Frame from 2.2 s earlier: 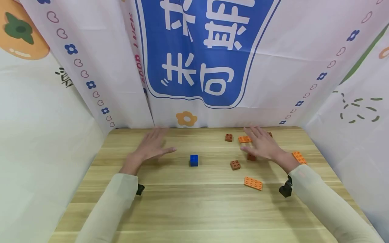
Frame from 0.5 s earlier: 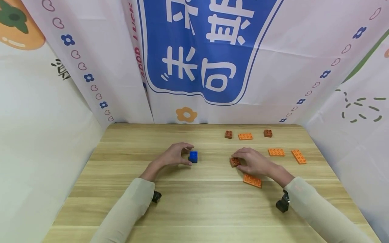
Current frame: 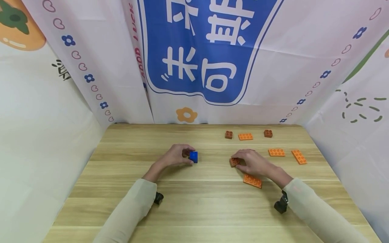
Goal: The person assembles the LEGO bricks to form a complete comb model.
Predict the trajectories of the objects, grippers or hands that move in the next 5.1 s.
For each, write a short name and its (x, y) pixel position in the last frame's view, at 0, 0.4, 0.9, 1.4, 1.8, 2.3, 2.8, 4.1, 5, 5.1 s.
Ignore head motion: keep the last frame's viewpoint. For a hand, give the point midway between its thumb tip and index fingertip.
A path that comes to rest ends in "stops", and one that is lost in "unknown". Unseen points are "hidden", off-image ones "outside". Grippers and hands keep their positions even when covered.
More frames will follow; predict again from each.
brown square LEGO brick: (234, 162) (232, 161) (226, 159) (217, 157) (208, 155) (202, 153) (197, 153) (194, 153) stops
right hand: (227, 162) (225, 161) (220, 159) (211, 158) (204, 156) (196, 154) (192, 153) (189, 153) stops

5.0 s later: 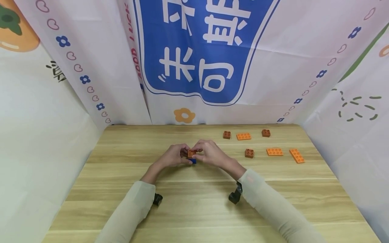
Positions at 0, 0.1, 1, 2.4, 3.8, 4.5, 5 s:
orange rectangular LEGO plate: (249, 181) (249, 181) (249, 181) (249, 181) (251, 179) (249, 178) (242, 173)
right hand: (186, 154) (186, 154) (196, 153) (223, 168) (240, 180) (237, 178) (230, 173)

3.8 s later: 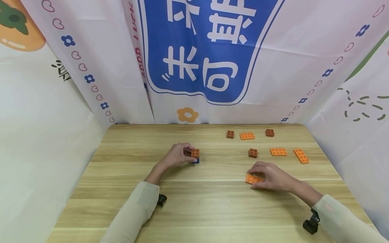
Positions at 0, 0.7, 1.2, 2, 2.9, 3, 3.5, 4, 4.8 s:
orange rectangular LEGO plate: (255, 179) (253, 178) (246, 173) (230, 164) (216, 155) (215, 154) (209, 152) (205, 150) (201, 149)
right hand: (243, 179) (241, 178) (234, 173) (219, 164) (207, 156) (205, 155) (199, 152) (197, 151) (191, 151)

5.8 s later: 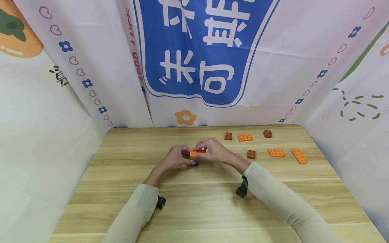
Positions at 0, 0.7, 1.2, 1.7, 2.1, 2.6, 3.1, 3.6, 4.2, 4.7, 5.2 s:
right hand: (188, 154) (187, 154) (187, 154) (188, 154) (189, 153) (198, 153) (209, 153) (220, 153) (233, 152) (240, 152) (244, 154)

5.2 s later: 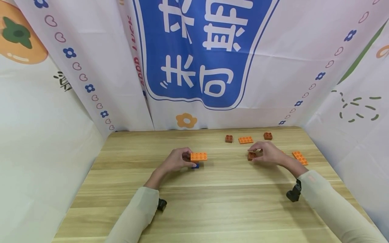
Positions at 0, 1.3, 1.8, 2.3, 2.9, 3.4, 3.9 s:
brown square LEGO brick: (252, 156) (250, 154) (246, 154) (239, 154) (231, 153) (223, 152) (213, 151)
right hand: (244, 156) (243, 155) (239, 155) (233, 154) (224, 153) (216, 152) (206, 152)

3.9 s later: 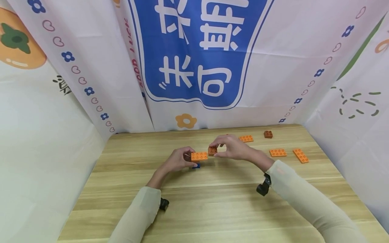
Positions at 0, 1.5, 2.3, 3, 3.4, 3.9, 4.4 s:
brown square LEGO brick: (212, 151) (196, 153) stops
right hand: (206, 152) (190, 154) stops

